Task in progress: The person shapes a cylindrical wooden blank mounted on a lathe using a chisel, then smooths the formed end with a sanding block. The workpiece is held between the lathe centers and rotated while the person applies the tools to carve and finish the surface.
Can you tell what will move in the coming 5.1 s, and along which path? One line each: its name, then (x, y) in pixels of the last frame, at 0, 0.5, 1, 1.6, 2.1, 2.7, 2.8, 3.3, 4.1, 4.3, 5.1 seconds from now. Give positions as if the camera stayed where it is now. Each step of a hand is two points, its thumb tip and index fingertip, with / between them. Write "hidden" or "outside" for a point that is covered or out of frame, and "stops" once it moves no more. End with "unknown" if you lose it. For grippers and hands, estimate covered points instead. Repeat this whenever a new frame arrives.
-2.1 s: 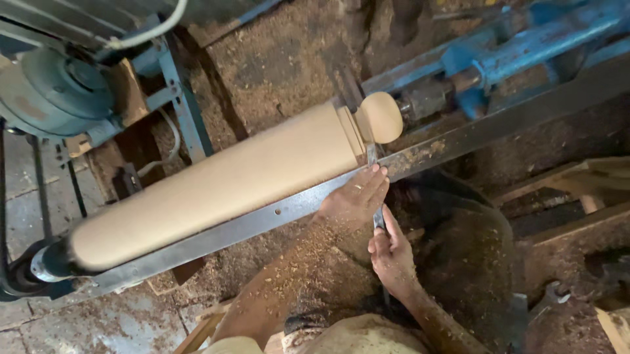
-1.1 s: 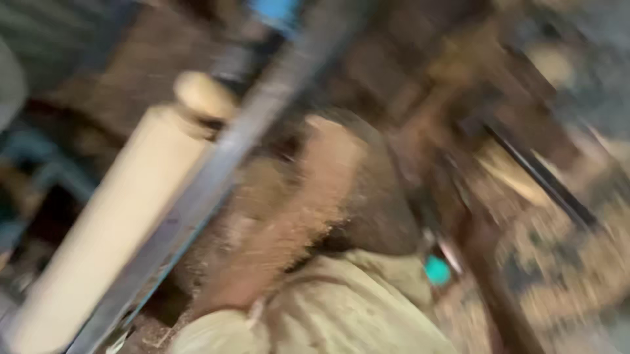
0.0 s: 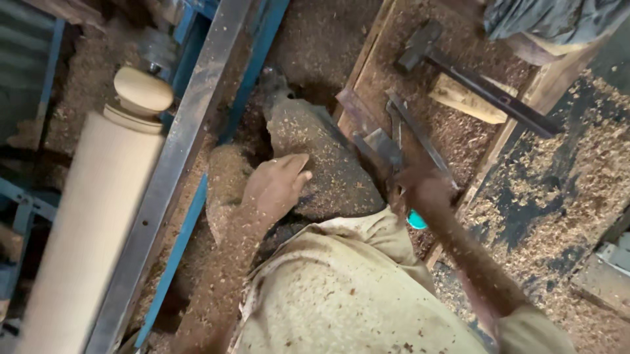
pointed flat steel chisel: hidden hidden (252, 122) (205, 176) (191, 167) (187, 165) (186, 164) (179, 159) (201, 159) (195, 157) (182, 149)
left hand: (308, 176)/(304, 158) (361, 173)/(377, 156) (311, 151)/(308, 122) (213, 158)/(210, 131) (210, 153)/(200, 128) (211, 148)/(201, 125) (211, 149)/(202, 126) (206, 148)/(195, 123) (212, 149)/(202, 121) (208, 148)/(199, 121) (207, 145)/(196, 119)
right hand: (405, 183)/(408, 180) (408, 180)/(407, 165) (323, 157)/(320, 143) (279, 177)/(277, 175) (273, 178)/(266, 153) (265, 176)/(260, 153) (264, 175)/(259, 154) (260, 171)/(255, 150) (275, 166)/(267, 145) (275, 165)/(267, 145) (268, 162)/(263, 142)

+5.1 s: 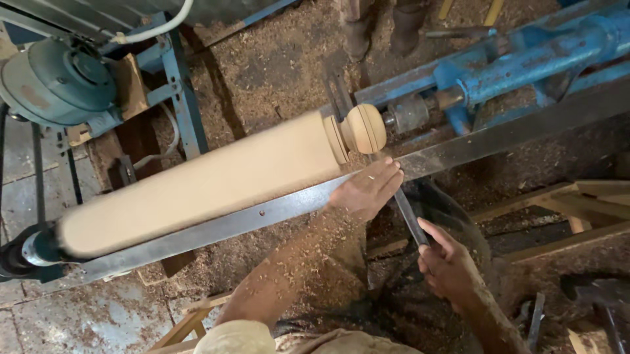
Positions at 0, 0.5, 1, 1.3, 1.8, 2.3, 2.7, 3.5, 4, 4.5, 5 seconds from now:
pointed flat steel chisel: (409, 216) (418, 217) (458, 278) outside outside stops
red sandpaper strip: hidden hidden hidden (505, 296) (505, 296) (494, 327) (485, 350) (467, 218) (435, 344) (403, 317) (409, 276)
left hand: (385, 195)/(400, 173) (387, 196)/(401, 171) (397, 236)/(404, 211) (360, 301)/(367, 272) (372, 283)/(369, 265) (398, 335)/(401, 303) (389, 332)/(393, 300) (354, 325)/(355, 291) (411, 268)/(419, 222) (396, 236)/(381, 220) (380, 200)/(394, 182)
right hand: (419, 249)/(419, 223) (425, 245)/(423, 217) (445, 295)/(454, 270) outside (467, 337)/(489, 322) (482, 279)/(492, 263) (500, 290)/(526, 280) (462, 233)/(491, 215) (433, 309)/(418, 247) (398, 274)/(384, 258) (401, 223)/(389, 217)

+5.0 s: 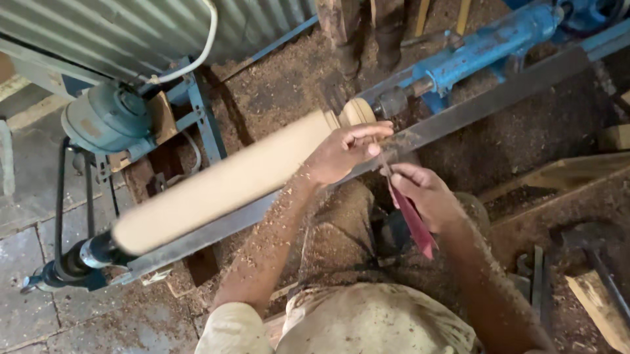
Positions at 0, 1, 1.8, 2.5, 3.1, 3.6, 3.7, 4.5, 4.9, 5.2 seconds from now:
red sandpaper strip: (407, 206) (361, 169) (353, 178) (353, 176) (352, 180) (352, 179) (349, 179) (350, 181) (350, 185) (354, 176)
left hand: (377, 149)/(387, 137) (346, 121)/(345, 113) (342, 119)/(340, 119) (337, 131)/(341, 117) (337, 131)/(339, 118) (337, 129)/(339, 116) (340, 123)/(341, 115) (341, 119)/(340, 116) (337, 129)/(341, 119) (347, 113)/(348, 112)
right hand: (398, 176)/(389, 176) (347, 144)/(349, 156) (339, 146)/(344, 153) (340, 146)/(344, 150) (340, 149)/(346, 157) (339, 147)/(345, 158) (340, 147)/(346, 161) (340, 148)/(343, 159) (338, 150)/(344, 161) (345, 145)/(346, 153)

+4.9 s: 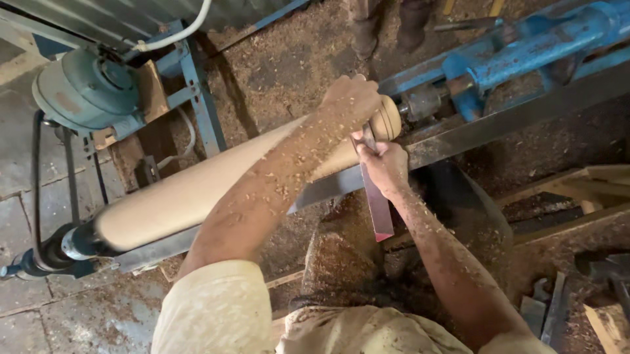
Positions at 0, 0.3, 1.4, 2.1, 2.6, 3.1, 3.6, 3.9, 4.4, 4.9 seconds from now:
red sandpaper strip: (375, 192) (382, 184) (378, 187) (377, 189) (379, 186) (400, 192) (382, 179) stops
left hand: (362, 122)/(368, 110) (377, 104)/(378, 103) (363, 125)/(367, 108) (368, 115)/(370, 108) (366, 117)/(372, 103) (382, 125)/(382, 120) (371, 125)/(368, 125) (371, 123)/(367, 125) (363, 125)/(362, 122) (363, 127)/(358, 127)
right hand: (362, 146)/(366, 157) (370, 141)/(370, 149) (362, 142)/(369, 149) (363, 143)/(370, 150) (368, 141)/(373, 148) (384, 156)/(383, 141) (372, 151)/(376, 149) (373, 153)/(376, 151) (372, 152)/(375, 147) (371, 154)/(373, 146)

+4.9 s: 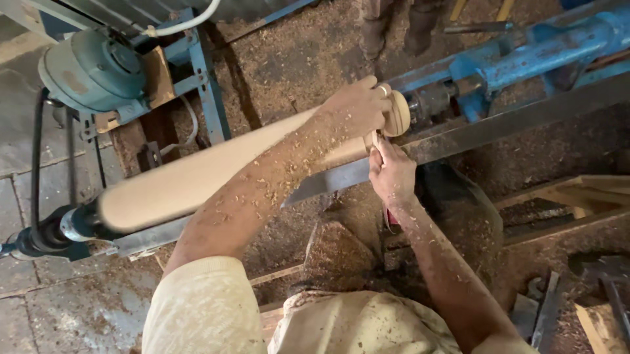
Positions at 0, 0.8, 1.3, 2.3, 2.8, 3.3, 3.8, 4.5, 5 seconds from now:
red sandpaper strip: (385, 177) (389, 173) (382, 179) (390, 173) (387, 163) (400, 177) (396, 178) (404, 177) (388, 180)
left hand: (369, 123)/(364, 123) (370, 105)/(368, 103) (374, 112)/(375, 104) (365, 127)/(361, 123) (374, 136)/(375, 119) (369, 117)/(371, 118) (365, 126)/(371, 121) (378, 120)/(384, 112) (387, 108)/(382, 107)
right hand: (375, 149)/(378, 142) (377, 137)/(376, 131) (368, 133)/(373, 141) (378, 146)/(375, 127) (377, 154)/(378, 130) (383, 140)/(377, 123) (377, 140)/(371, 125) (386, 139)/(381, 128) (381, 133)/(388, 139)

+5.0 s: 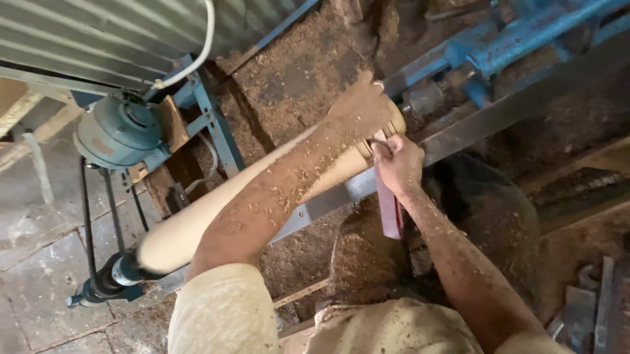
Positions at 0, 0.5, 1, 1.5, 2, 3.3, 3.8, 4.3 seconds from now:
red sandpaper strip: (389, 192) (386, 193) (384, 192) (396, 185) (387, 191) (403, 186) (407, 191) (407, 191)
left hand: (374, 121)/(369, 121) (375, 125)/(370, 123) (375, 127)/(370, 126) (379, 121)/(377, 113) (374, 124)/(367, 125) (370, 119)/(368, 112) (369, 115)/(367, 107) (369, 119)/(367, 105)
right hand: (374, 146)/(384, 150) (376, 144)/(386, 146) (379, 142)/(388, 144) (384, 133)/(394, 141) (375, 140)/(384, 139) (381, 170)/(382, 139) (377, 170)/(374, 141) (378, 170)/(373, 143)

